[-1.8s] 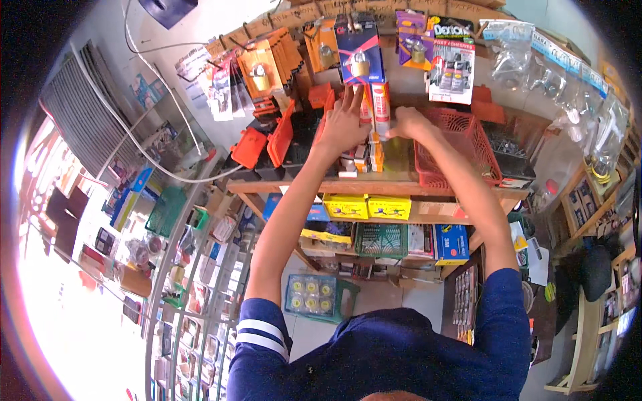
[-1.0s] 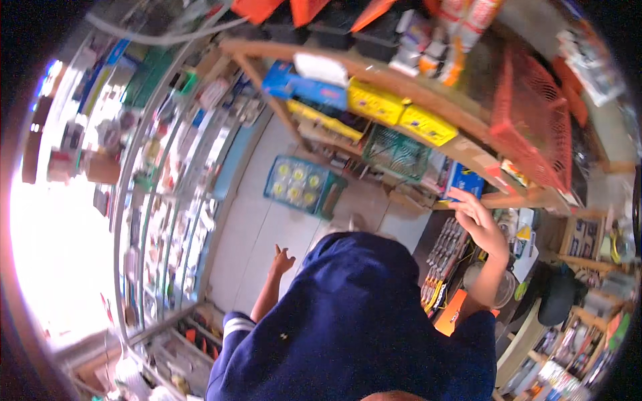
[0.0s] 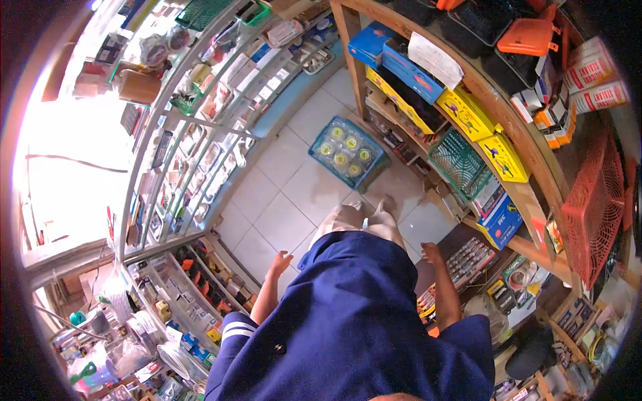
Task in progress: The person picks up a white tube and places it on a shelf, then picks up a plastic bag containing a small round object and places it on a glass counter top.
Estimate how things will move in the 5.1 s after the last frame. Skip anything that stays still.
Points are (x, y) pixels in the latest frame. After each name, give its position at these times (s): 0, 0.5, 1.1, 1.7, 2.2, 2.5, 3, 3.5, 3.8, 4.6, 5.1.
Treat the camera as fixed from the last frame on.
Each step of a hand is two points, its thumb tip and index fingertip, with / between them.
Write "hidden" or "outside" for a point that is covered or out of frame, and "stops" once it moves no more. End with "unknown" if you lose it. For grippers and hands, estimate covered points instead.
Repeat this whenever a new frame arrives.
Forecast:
clear bag with yellow-labelled round roll: (341, 159) (341, 159) (341, 159) (345, 164) (331, 165) (307, 169) (245, 135) (186, 111) (176, 113) (151, 115) (143, 123)
left hand: (294, 255)/(288, 251) (284, 217)/(281, 210) (313, 173)/(317, 168) (338, 179)/(340, 169) (308, 174)/(316, 175) (304, 174)/(310, 176) (246, 138)/(254, 138) (187, 113)/(198, 107) (177, 117)/(183, 111) (153, 117)/(156, 113) (146, 120)/(150, 115)
right hand: (421, 243)/(421, 244) (401, 231)/(402, 234) (351, 175)/(356, 178) (343, 169)/(355, 172) (335, 177)/(335, 176) (307, 181)/(316, 177) (249, 148)/(258, 145) (201, 108)/(205, 108) (188, 104)/(194, 104) (160, 104)/(165, 106) (151, 113)/(156, 118)

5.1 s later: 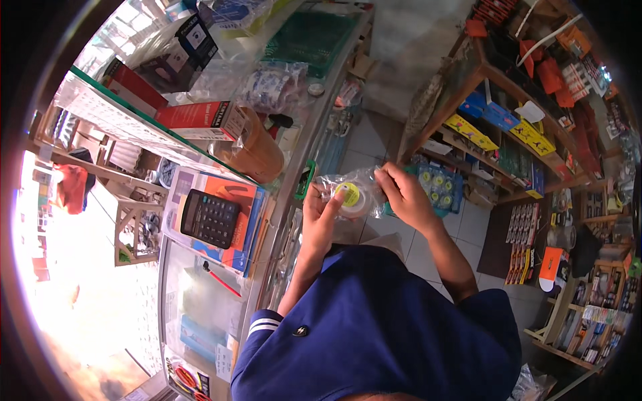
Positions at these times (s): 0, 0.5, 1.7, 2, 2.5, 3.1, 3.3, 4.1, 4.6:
clear bag with yellow-labelled round roll: (351, 196) (359, 207) (363, 226) (356, 223) (363, 225) (363, 229) (365, 226) (373, 216) (356, 227)
left hand: (341, 193)/(337, 186) (351, 205)/(345, 196) (359, 222)/(352, 215) (345, 214)/(339, 209) (354, 218)/(346, 212) (353, 222)/(347, 215) (357, 226)/(348, 217) (371, 251)/(363, 231) (340, 219)/(344, 215)
right hand: (378, 176)/(384, 184) (389, 186)/(395, 194) (379, 198)/(372, 204) (368, 207)/(366, 208) (374, 207)/(373, 205) (371, 213)/(375, 211) (373, 212)/(376, 210) (391, 196)/(374, 198) (370, 219)/(370, 213)

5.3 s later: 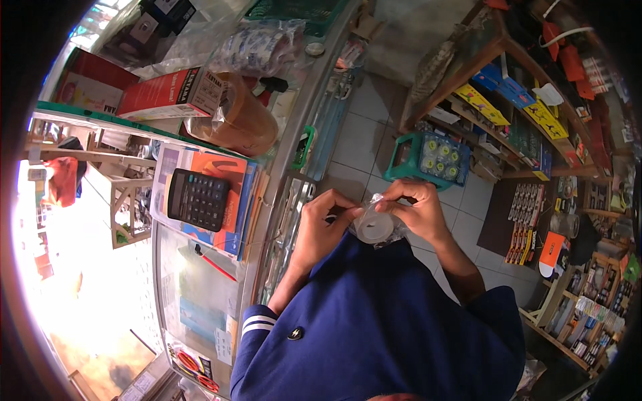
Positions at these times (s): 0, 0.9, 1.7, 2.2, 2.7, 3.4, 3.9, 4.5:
clear bag with yellow-labelled round roll: (375, 225) (375, 232) (376, 221) (374, 209) (375, 173) (375, 181) (375, 186) (367, 185)
left hand: (359, 210)/(352, 208) (361, 212)/(355, 209) (367, 209)/(358, 201) (357, 196)/(355, 201) (350, 171)/(347, 182) (361, 180)/(381, 161) (381, 203)/(368, 172) (362, 202)/(358, 183)
right hand: (378, 209)/(379, 202) (375, 210)/(376, 204) (378, 206)/(381, 203) (381, 185)/(375, 176) (414, 170)/(402, 160) (406, 225)/(404, 205) (395, 199)/(393, 174) (385, 196)/(384, 174)

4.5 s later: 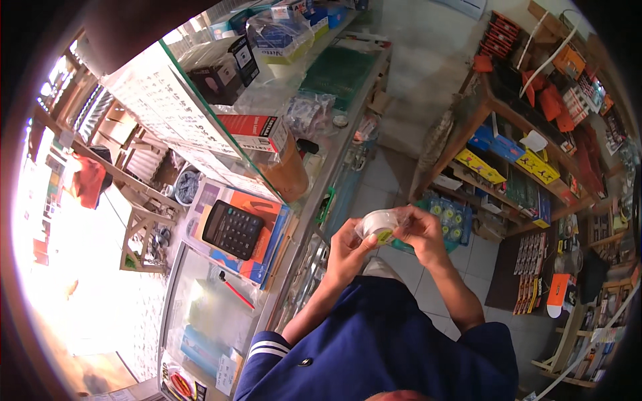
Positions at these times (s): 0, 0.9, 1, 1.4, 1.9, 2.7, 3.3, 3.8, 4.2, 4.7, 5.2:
clear bag with yellow-labelled round roll: (379, 227) (371, 153) (373, 128) (328, 76) (306, 104) (315, 89) stops
left hand: (375, 236)/(372, 224) (363, 148)/(348, 137) (360, 134)/(348, 127) (375, 121)/(360, 103) (376, 123)/(360, 111) (388, 164)/(381, 150) (389, 249)/(388, 247) (370, 261)/(373, 254) (381, 265)/(382, 266) (426, 247)/(415, 241) (427, 247)/(421, 239)
right hand: (393, 231)/(392, 215) (382, 141)/(369, 126) (384, 116)/(373, 105) (335, 70)/(335, 67) (305, 98)/(308, 91) (394, 94)/(391, 90) (387, 240)/(382, 243) (401, 261)/(399, 258) (421, 276)/(420, 275) (443, 236)/(444, 238) (428, 226)/(436, 230)

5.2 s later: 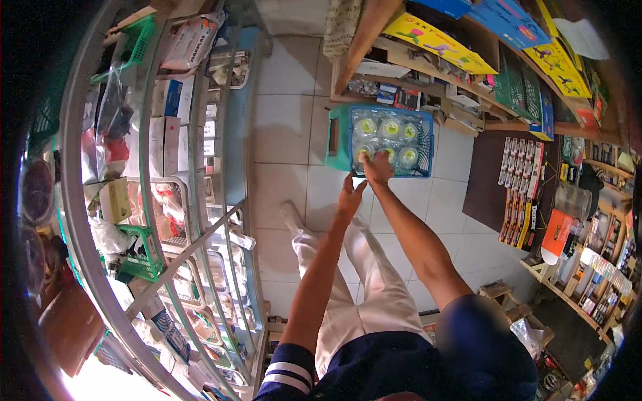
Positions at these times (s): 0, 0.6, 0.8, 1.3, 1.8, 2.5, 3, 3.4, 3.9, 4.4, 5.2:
clear bag with yellow-labelled round roll: (363, 154) (300, 222) (206, 329) outside outside outside outside (151, 336) (174, 387) (173, 362) (180, 375)
left hand: (364, 185)/(354, 172) (284, 224)/(301, 213) (234, 257)/(263, 237) (193, 356)/(219, 331) (215, 356)/(240, 329) (206, 355)/(216, 322) (186, 336)/(195, 297) (177, 294)/(181, 259) (167, 300)/(170, 258) (168, 267)/(183, 264) (196, 296)/(196, 265)
right hand: (360, 153)/(376, 153) (346, 207)/(354, 190) (275, 282)/(276, 248) (269, 364)/(275, 352) (282, 388)/(282, 365) (257, 357)/(259, 335) (232, 347)/(253, 340) (239, 300)/(249, 268) (236, 324)/(229, 300) (212, 314)/(224, 276) (217, 296)/(221, 265)

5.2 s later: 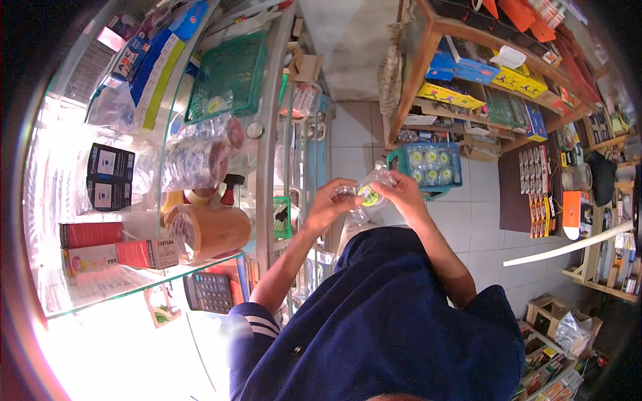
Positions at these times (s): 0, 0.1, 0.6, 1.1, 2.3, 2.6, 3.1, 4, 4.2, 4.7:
clear bag with yellow-labelled round roll: (370, 193) (364, 188) (363, 196) (365, 199) (354, 181) (345, 169) (344, 166) (335, 160) (328, 158) (332, 122)
left hand: (358, 197)/(356, 187) (354, 195)/(353, 183) (362, 204)/(362, 190) (365, 205)/(365, 195) (352, 185)/(353, 176) (341, 171)/(341, 169) (338, 168)/(338, 165) (331, 160)/(322, 165) (327, 159)/(318, 162) (322, 161)/(319, 157)
right hand: (376, 186)/(374, 180) (375, 185)/(373, 180) (378, 182)/(374, 187) (385, 179)/(385, 186) (367, 194)/(370, 200) (359, 185)/(360, 190) (353, 180)/(356, 186) (344, 159)/(343, 146) (338, 156)/(334, 144) (340, 122)/(338, 112)

